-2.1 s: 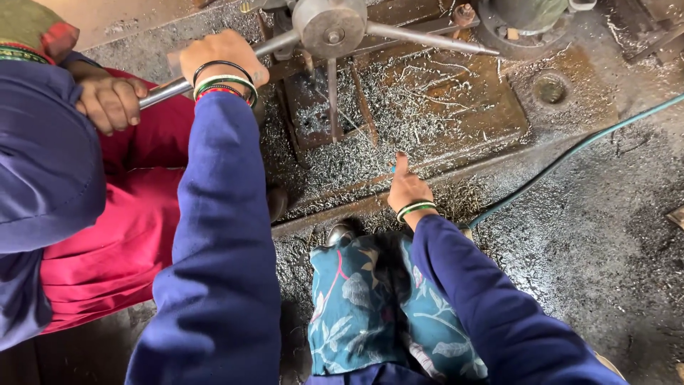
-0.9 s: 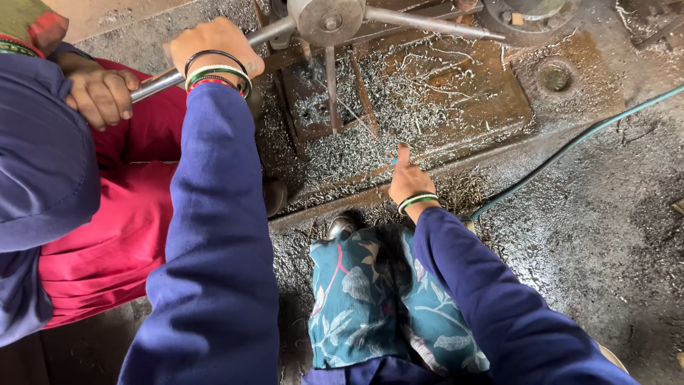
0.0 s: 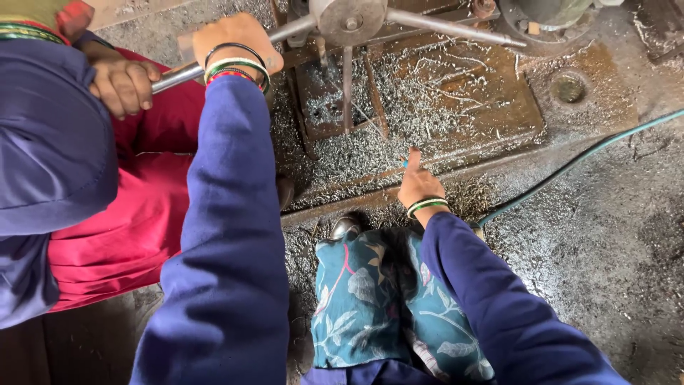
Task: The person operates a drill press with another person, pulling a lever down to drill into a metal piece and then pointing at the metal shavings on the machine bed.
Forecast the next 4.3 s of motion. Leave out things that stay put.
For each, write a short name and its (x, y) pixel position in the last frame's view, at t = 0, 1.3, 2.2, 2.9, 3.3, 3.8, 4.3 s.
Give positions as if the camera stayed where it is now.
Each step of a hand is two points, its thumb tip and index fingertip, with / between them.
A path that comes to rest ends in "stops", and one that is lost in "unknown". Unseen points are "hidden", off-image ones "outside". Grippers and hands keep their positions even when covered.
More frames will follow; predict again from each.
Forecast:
steel drill press feed lever: (184, 74) (211, 87) (207, 95) (219, 91) (217, 92) stops
teal coolant hose: (406, 164) (409, 173) (411, 179) (391, 177) (402, 178) (414, 171) (416, 169)
left hand: (265, 57)/(251, 45) (283, 76)/(274, 68) (279, 81)/(266, 74) (293, 79)/(278, 70) (292, 77)/(278, 72) (287, 78)/(275, 72) (287, 73)/(275, 62)
right hand: (411, 182)/(421, 148) (416, 181)/(428, 158) (418, 193)/(429, 165) (399, 175)/(409, 178) (407, 188)/(417, 172) (418, 186)/(432, 157) (419, 188)/(433, 157)

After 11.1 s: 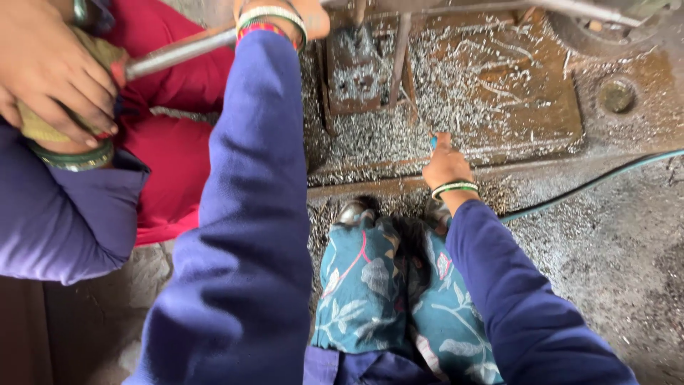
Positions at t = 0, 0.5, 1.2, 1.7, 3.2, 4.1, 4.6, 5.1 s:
right hand: (438, 163)/(445, 135) (441, 162)/(447, 148) stops

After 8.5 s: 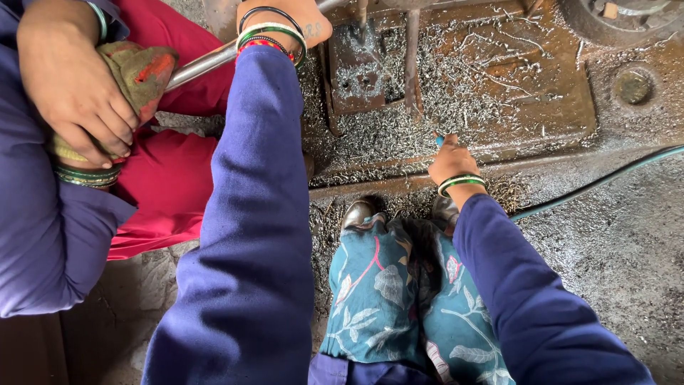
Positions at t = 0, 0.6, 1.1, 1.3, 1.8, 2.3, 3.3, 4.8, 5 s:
left hand: (313, 22)/(305, 11) (314, 21)/(304, 20) (314, 22)/(304, 25) (313, 23)/(304, 28) (300, 37)/(302, 36) (307, 30)/(301, 33) (313, 26)/(306, 29) (304, 34)/(298, 32) (307, 33)/(299, 33)

